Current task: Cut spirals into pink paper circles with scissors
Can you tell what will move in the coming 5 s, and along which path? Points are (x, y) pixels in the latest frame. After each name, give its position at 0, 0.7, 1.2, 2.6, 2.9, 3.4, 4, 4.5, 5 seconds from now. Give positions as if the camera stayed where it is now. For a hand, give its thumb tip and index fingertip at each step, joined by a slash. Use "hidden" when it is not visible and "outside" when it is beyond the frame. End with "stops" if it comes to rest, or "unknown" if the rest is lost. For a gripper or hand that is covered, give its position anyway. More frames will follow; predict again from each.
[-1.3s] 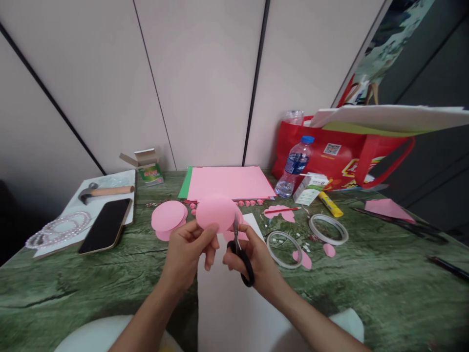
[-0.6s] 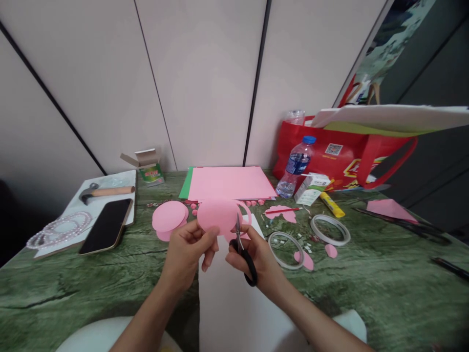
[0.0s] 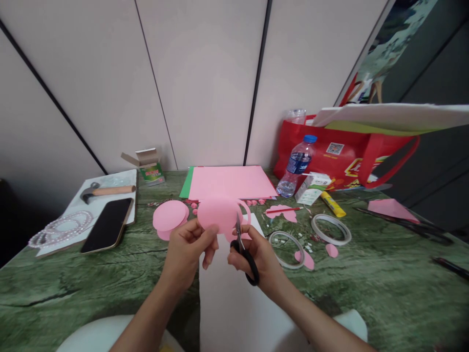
left hand: (219, 226)/(215, 241) (225, 231)/(219, 251) (229, 233)/(224, 249) (222, 229)/(218, 244) (227, 233)/(220, 247) (225, 231)/(221, 243) (224, 230)/(217, 243) (222, 227)/(216, 240) (225, 231)/(218, 248)
right hand: (225, 257)/(236, 239) (220, 265)/(232, 246) (221, 265)/(231, 246) (221, 262)/(231, 250) (222, 262)/(231, 244) (222, 259)/(232, 244) (224, 258)/(234, 246) (225, 259)/(233, 248) (222, 260)/(230, 246)

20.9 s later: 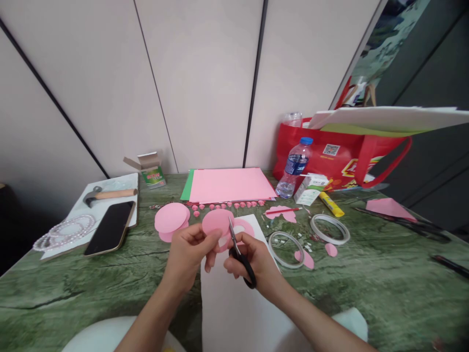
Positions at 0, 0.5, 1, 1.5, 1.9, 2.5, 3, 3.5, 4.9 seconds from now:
right hand: (221, 262)/(229, 252) (222, 262)/(231, 253) (221, 266)/(230, 254) (220, 266)/(231, 255) (218, 267)/(229, 255) (220, 267)/(231, 253) (221, 267)/(231, 255) (218, 273)/(227, 255) (220, 269)/(226, 255)

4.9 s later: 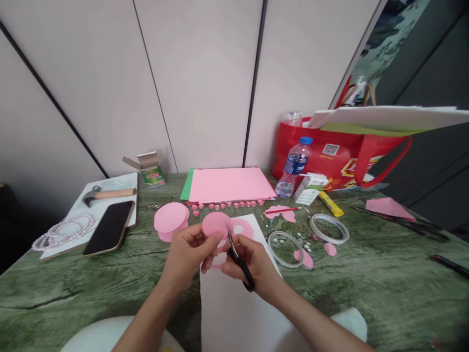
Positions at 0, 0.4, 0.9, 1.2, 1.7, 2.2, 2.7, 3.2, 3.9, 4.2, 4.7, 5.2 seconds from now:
left hand: (221, 234)/(214, 248) (221, 232)/(213, 248) (219, 231)/(212, 245) (216, 228)/(211, 239) (222, 233)/(216, 248) (225, 236)/(218, 251) (224, 235)/(216, 250) (223, 233)/(215, 244) (224, 232)/(219, 245) stops

